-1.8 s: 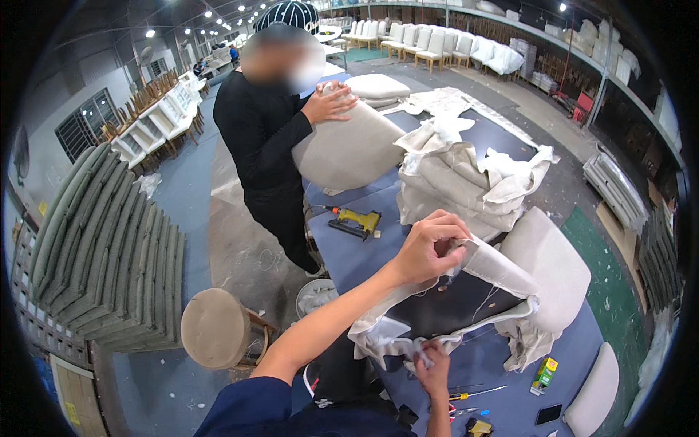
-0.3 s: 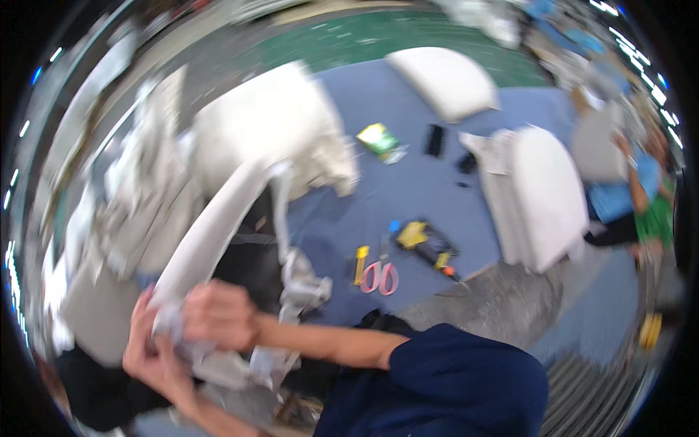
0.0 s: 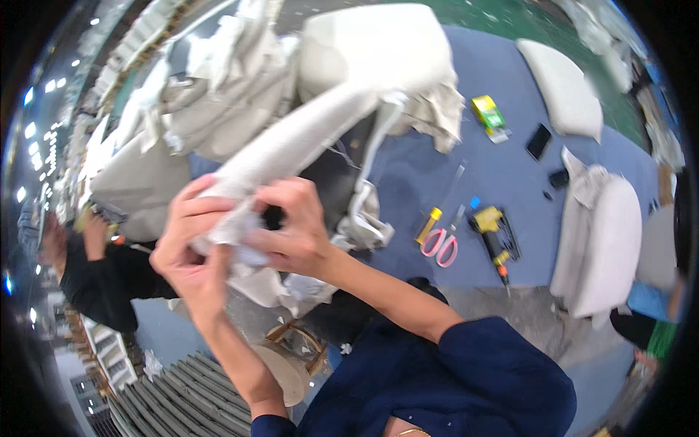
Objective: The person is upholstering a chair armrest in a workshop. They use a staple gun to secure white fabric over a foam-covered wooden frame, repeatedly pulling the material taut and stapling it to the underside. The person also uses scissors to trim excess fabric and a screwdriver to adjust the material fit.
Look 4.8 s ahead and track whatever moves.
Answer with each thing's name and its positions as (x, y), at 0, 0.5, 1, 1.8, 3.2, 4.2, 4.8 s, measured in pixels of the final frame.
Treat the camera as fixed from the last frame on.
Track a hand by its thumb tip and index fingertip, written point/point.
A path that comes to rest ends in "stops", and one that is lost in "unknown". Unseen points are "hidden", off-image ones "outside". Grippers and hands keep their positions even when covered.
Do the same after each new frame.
fabric-covered chair cushion panel with black underside: (300, 191) (279, 201) (270, 205) (271, 217) (300, 243) (292, 264) (289, 264)
thin dark metal tucking tool: hidden (424, 189) (351, 195) (308, 231) hidden hidden hidden
small wad of white batting: (251, 235) (211, 233) (239, 221) (266, 257) hidden hidden hidden
left hand: (228, 225)/(220, 211) (194, 209)/(188, 200) (217, 212)/(210, 196) (246, 254)/(248, 241) (307, 308)/(284, 247) (345, 296)/(279, 236) (344, 296)/(263, 250)
right hand: (250, 251)/(237, 230) (426, 201)/(419, 191) (367, 196)/(369, 191) (295, 228)/(298, 230) (349, 282)/(359, 280) (379, 271)/(398, 263) (376, 271)/(415, 264)

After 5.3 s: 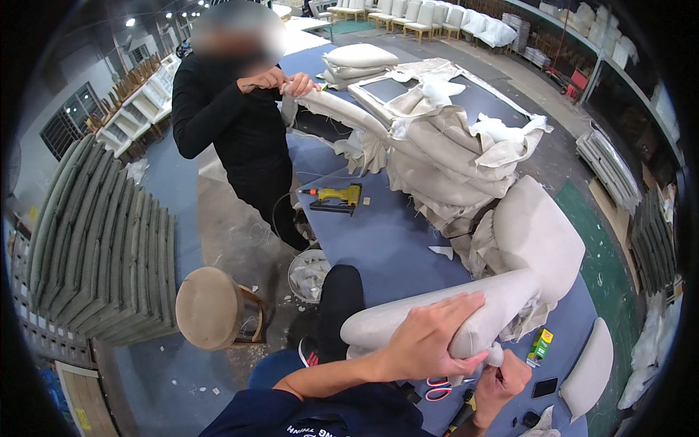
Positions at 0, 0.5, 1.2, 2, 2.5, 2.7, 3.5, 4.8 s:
fabric-covered chair cushion panel with black underside: (459, 315) (486, 319) (478, 327) (491, 329) (490, 326) (486, 317) (459, 291) (474, 303)
thin dark metal tucking tool: hidden hidden hidden hidden (490, 350) (489, 337) (494, 293) (522, 275)
left hand: (478, 353)/(485, 295) (477, 351)/(495, 303) (478, 388)/(494, 344) (473, 385)/(495, 337) (441, 331)/(440, 289) (437, 324)/(431, 286) (455, 276)/(455, 240) (498, 271)/(509, 256)
right hand: (487, 353)/(491, 359) (490, 362)/(495, 363) (483, 406)/(494, 392) (474, 395)/(488, 381) (486, 361)/(479, 372) (486, 350)/(480, 358) (495, 309)/(491, 312) (511, 288)/(510, 285)

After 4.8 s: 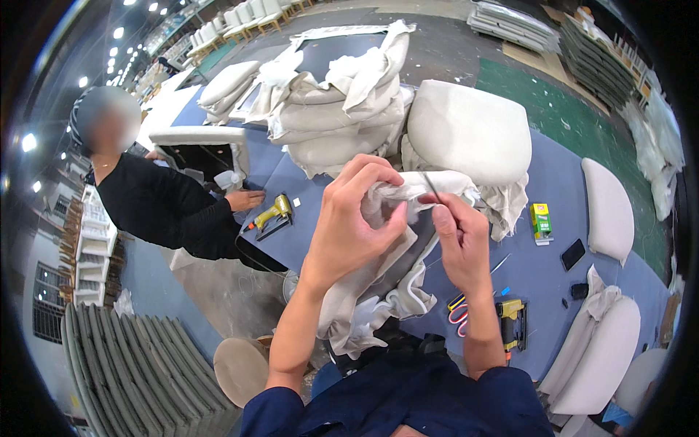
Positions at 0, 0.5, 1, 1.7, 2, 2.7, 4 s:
fabric-covered chair cushion panel with black underside: (388, 251) (398, 242) (410, 243) (447, 249) (445, 253) (402, 264) (386, 254)
thin dark metal tucking tool: (431, 188) (419, 209) hidden hidden hidden hidden hidden
left hand: (395, 204)/(394, 183) (390, 194)/(393, 185) (411, 240)/(422, 226) (453, 297)/(461, 263) (466, 306)/(476, 276) (455, 300)/(457, 265) (440, 287)/(418, 267)
right hand: (425, 209)/(425, 206) (427, 219)/(434, 219) (432, 238)/(435, 237) (474, 289)/(476, 285) (481, 303)/(490, 298) (471, 287)/(484, 286) (462, 276)/(477, 267)

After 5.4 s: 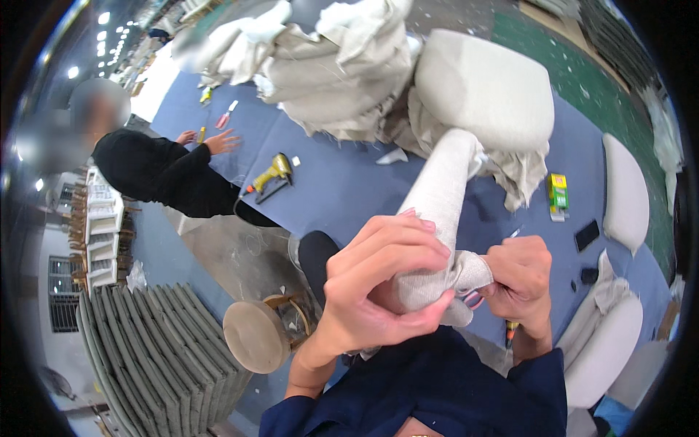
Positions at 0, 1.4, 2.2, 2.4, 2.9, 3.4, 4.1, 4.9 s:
fabric-covered chair cushion panel with black underside: (431, 224) (360, 212) (358, 204) (357, 203) (368, 228) (363, 286) (345, 283) (368, 246)
thin dark metal tucking tool: hidden hidden hidden hidden (528, 154) (466, 128) (341, 98) (387, 218)
small wad of white batting: hidden hidden (362, 276) (372, 278) (479, 154) (345, 147) (323, 129) (351, 225)
left hand: (442, 288)/(435, 266) (330, 222)/(272, 188) (338, 212)/(278, 172) (344, 219)/(284, 177) (366, 265)/(315, 225) (420, 277)/(402, 249) (385, 280)/(378, 274) (307, 218)/(313, 207)
right hand: (469, 278)/(478, 270) (469, 228)/(456, 235) (356, 290)/(361, 272) (358, 282)/(364, 279) (499, 149)/(500, 162) (351, 146)/(347, 130) (337, 126)/(331, 114) (359, 232)/(347, 220)

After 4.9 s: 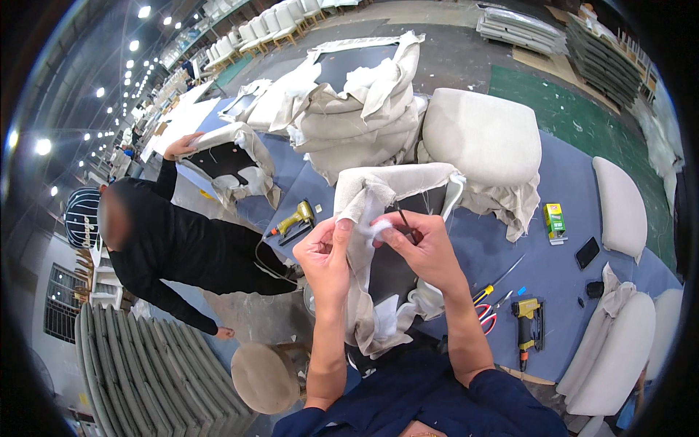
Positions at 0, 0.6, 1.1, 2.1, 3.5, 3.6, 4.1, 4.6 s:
fabric-covered chair cushion panel with black underside: (391, 246) (391, 236) (391, 237) (374, 232) (428, 265) (429, 264) (436, 263) (435, 264)
thin dark metal tucking tool: (405, 221) (401, 199) (391, 236) (395, 235) hidden hidden hidden hidden
left hand: (345, 221)/(348, 217) (357, 238)/(358, 235) (348, 231)/(350, 229) (361, 235)/(363, 230) (460, 268)/(470, 237) (459, 271)/(472, 239) (471, 278)/(478, 256) (476, 281)/(487, 258)
right hand: (384, 232)/(375, 224) (380, 233)/(396, 221) (406, 245)/(403, 239) (403, 244)/(409, 257) (462, 303)/(466, 309) (464, 304)/(467, 309) (460, 317)/(460, 314) (466, 319)/(466, 327)

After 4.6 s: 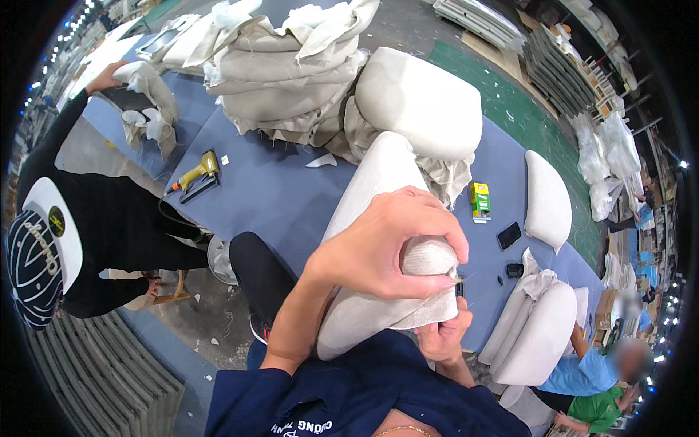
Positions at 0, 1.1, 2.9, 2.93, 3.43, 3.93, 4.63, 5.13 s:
fabric-covered chair cushion panel with black underside: (382, 251) (359, 252) (354, 257) (349, 255) (338, 224) (385, 208) (414, 214) (392, 223)
thin dark metal tucking tool: hidden hidden hidden hidden (412, 199) (421, 200) (431, 202) (429, 246)
left hand: (438, 280)/(457, 259) (452, 263)/(453, 249) (355, 297)/(325, 233) (345, 301)/(311, 247) (315, 277)/(305, 210) (438, 189)/(443, 150) (447, 168)/(435, 166) (350, 144)/(333, 150)
right hand: (414, 313)/(412, 319) (440, 279)/(432, 295) (405, 266)/(408, 275) (401, 265)/(406, 275) (410, 208)/(394, 214) (435, 216)/(423, 219) (434, 221)/(422, 227) (438, 274)/(428, 264)

